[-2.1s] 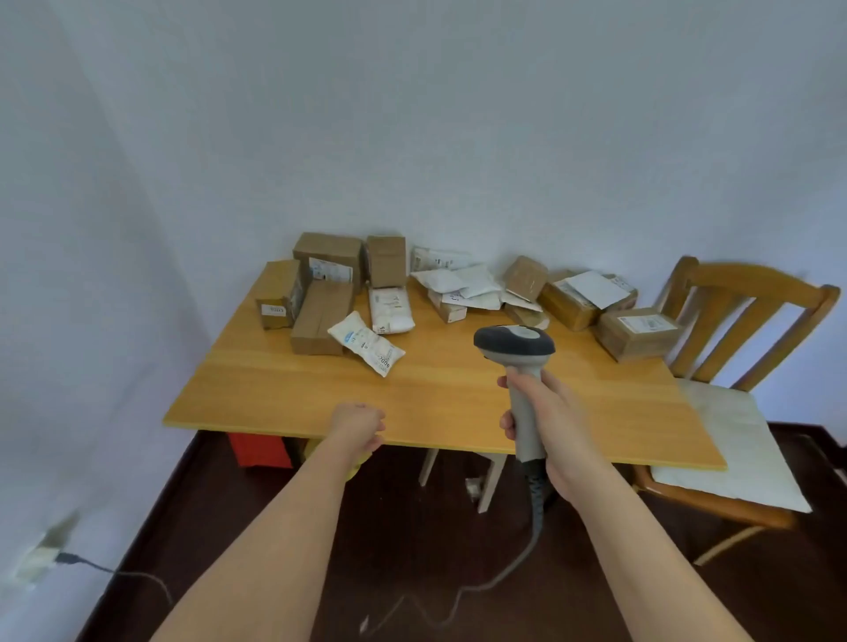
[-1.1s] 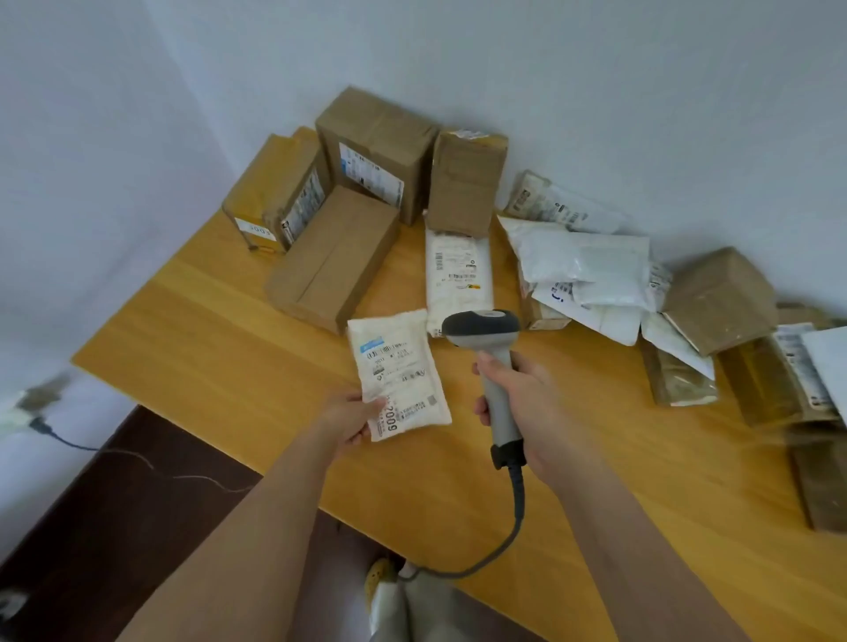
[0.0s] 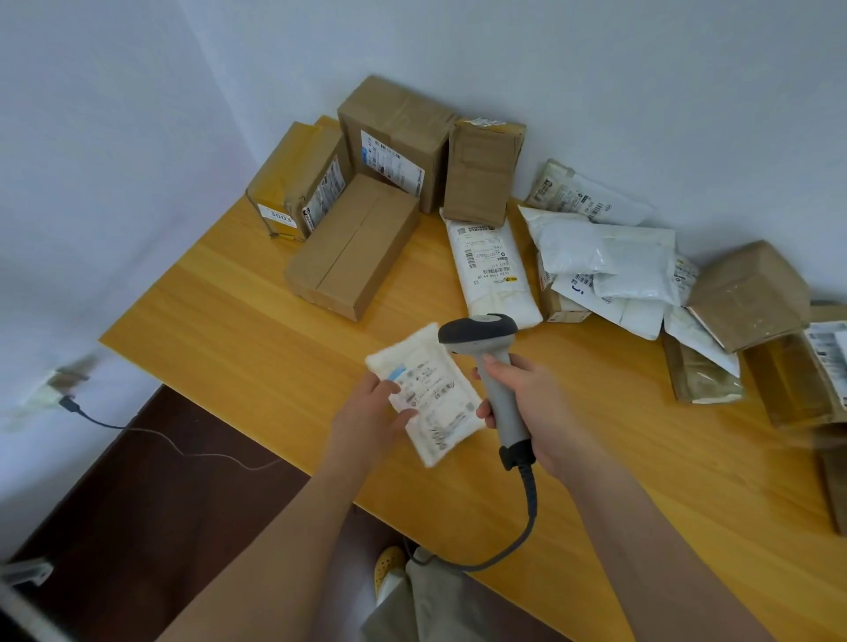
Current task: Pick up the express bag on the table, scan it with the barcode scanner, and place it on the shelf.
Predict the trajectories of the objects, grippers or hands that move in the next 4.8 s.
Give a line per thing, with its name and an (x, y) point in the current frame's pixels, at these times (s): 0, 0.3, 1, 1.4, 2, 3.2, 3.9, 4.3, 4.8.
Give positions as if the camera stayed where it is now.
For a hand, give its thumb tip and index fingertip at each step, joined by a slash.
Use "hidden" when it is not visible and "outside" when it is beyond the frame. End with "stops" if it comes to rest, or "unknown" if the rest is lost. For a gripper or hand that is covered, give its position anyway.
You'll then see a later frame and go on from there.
gray barcode scanner: (495, 373) (496, 381) (493, 390) (479, 388) (500, 404) (330, 512) hidden hidden outside
small white bag with blue mark: (426, 393) (425, 385) (415, 378) (413, 377) (413, 377) (237, 510) outside hidden outside
left hand: (413, 407)/(399, 386) (425, 414)/(422, 382) (433, 424)/(427, 388) (425, 419)/(430, 402) (429, 410)/(419, 387) (244, 570)/(232, 540) outside outside outside
right hand: (478, 356)/(470, 366) (477, 362)/(472, 371) (482, 369)/(469, 380) (469, 366)/(456, 381) (488, 381)/(470, 391) (274, 538)/(274, 508) unknown

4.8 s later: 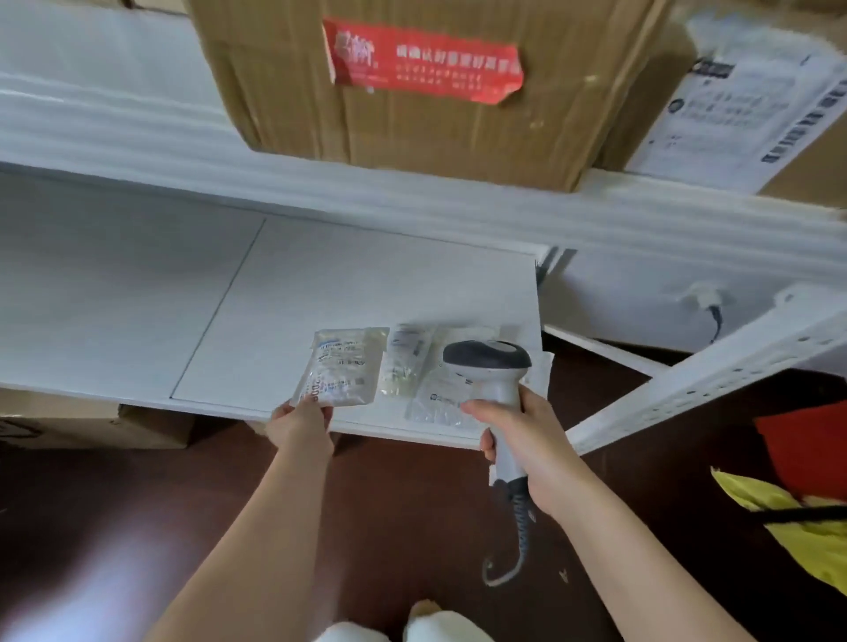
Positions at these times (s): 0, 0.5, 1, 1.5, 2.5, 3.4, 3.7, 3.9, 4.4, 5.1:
gray barcode scanner: (498, 397) (481, 406) outside hidden hidden hidden hidden hidden hidden hidden
small white bag with blue mark: (341, 365) (361, 348) stops
left hand: (313, 401)/(299, 395) (331, 389)/(327, 392) (584, 462)/(576, 456) outside outside outside outside outside outside outside
right hand: (465, 404)/(471, 398) (453, 406)/(460, 401) outside unknown

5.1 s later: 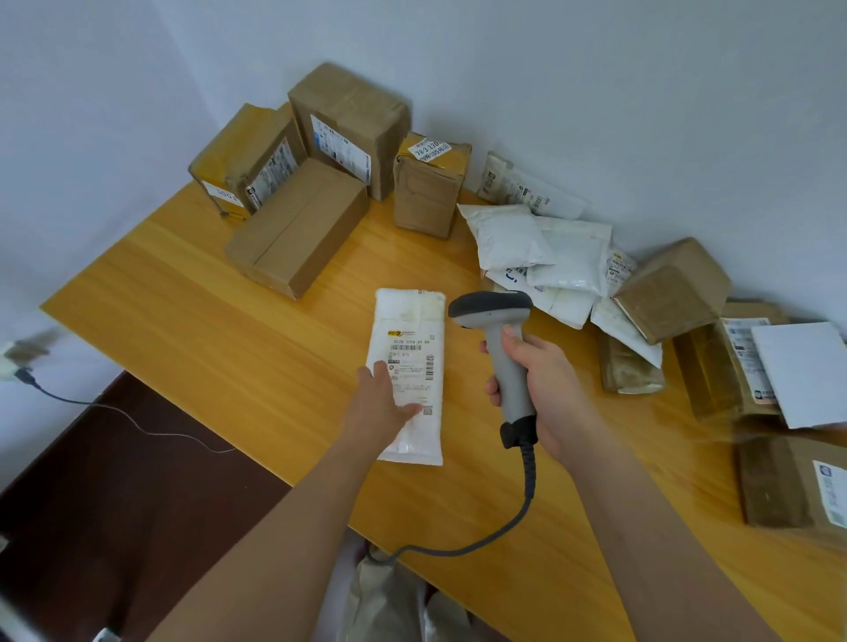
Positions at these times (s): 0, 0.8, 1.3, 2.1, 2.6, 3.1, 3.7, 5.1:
gray barcode scanner: (504, 352) (494, 378) (506, 389) (463, 452) outside hidden outside hidden
long white bag with yellow mark: (406, 376) (417, 380) (417, 380) (359, 430) outside hidden outside hidden
left hand: (419, 402)/(387, 373) (427, 428)/(429, 381) (426, 409)/(375, 387) (365, 472)/(356, 454) outside unknown
right hand: (498, 326)/(480, 336) (488, 345)/(477, 371) (499, 355)/(487, 379) (427, 450)/(442, 439) outside unknown

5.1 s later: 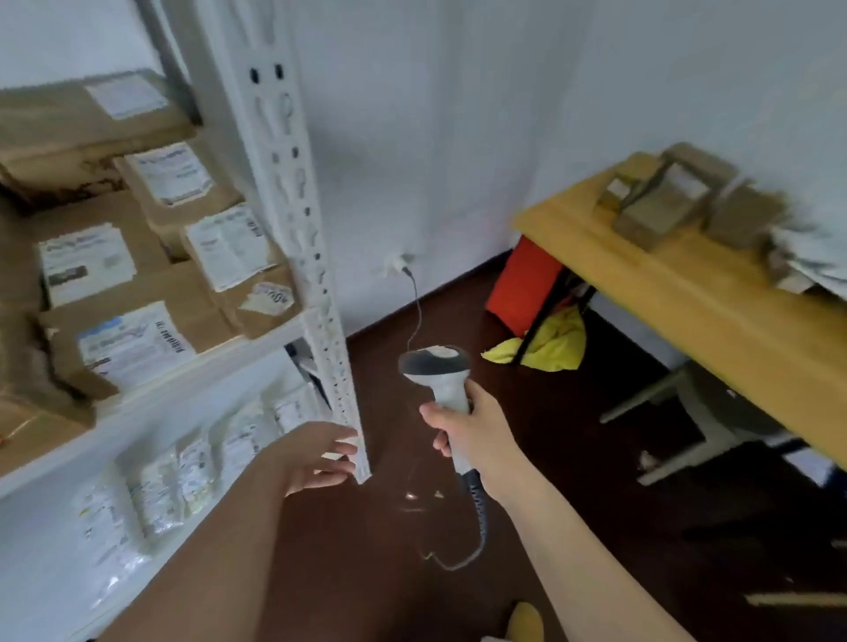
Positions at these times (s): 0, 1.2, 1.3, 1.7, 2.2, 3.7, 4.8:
gray barcode scanner: (449, 397) outside outside outside outside outside outside
small white bag labeled 7009: (803, 245) (803, 245) (803, 245) (803, 245) (739, 260) (734, 299) (734, 299)
left hand: (352, 433)/(356, 439) (816, 274)/(805, 278) (829, 267)/(812, 263) (814, 253)/(800, 249) (743, 269)/(750, 255) (738, 318)/(739, 300) (730, 321)/(733, 304)
right hand: (423, 412)/(430, 398) outside outside outside outside outside outside

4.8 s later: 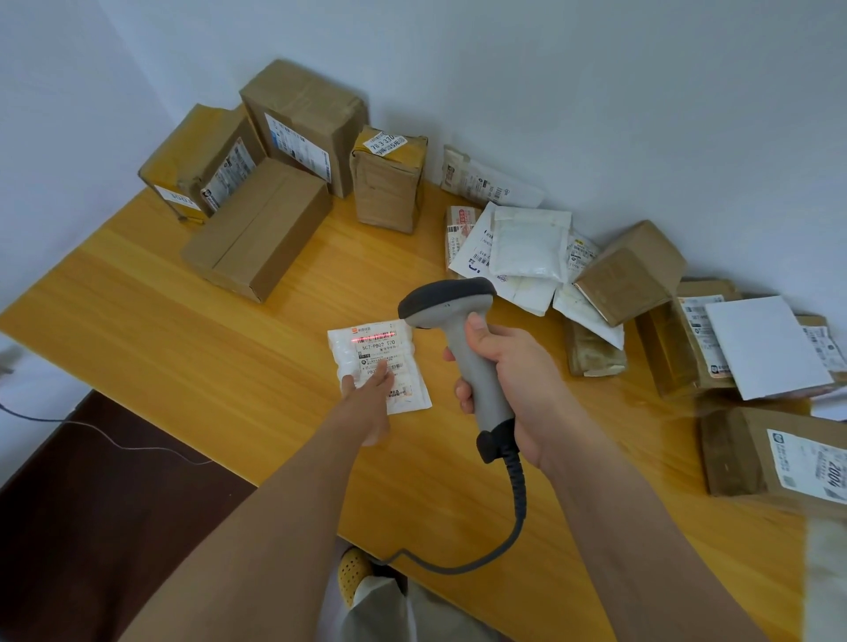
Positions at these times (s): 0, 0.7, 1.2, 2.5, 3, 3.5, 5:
gray barcode scanner: (468, 351) (466, 356) (443, 388) outside hidden hidden hidden
small white bag labeled 7009: (379, 365) (375, 367) (355, 389) outside hidden hidden hidden
left hand: (370, 415)/(386, 366) (377, 387)/(385, 368) (365, 401)/(292, 395) outside unknown
right hand: (459, 314)/(443, 334) (457, 318)/(440, 333) (426, 355)/(416, 374) unknown

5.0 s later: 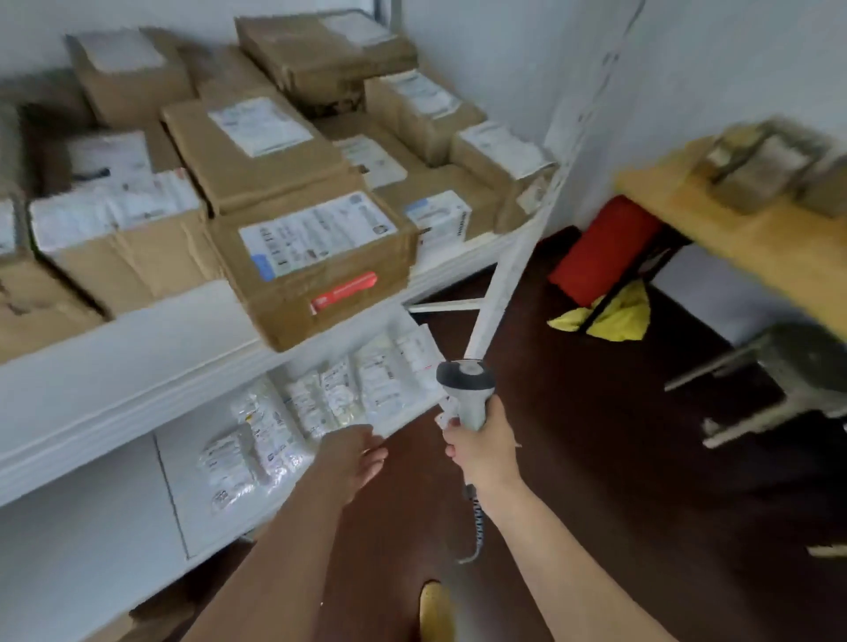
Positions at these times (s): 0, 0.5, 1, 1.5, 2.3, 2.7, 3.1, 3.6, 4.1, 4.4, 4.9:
gray barcode scanner: (468, 404) outside outside outside outside outside outside outside outside outside outside
square white padded bag: outside outside outside outside outside outside outside outside (840, 274) (822, 268) (805, 268)
left hand: (372, 434)/(374, 434) (762, 313)/(769, 314) outside outside outside outside outside outside outside outside/(841, 272) (838, 281)/(826, 271)
right hand: (447, 424)/(458, 404) outside outside outside outside outside outside outside outside outside outside

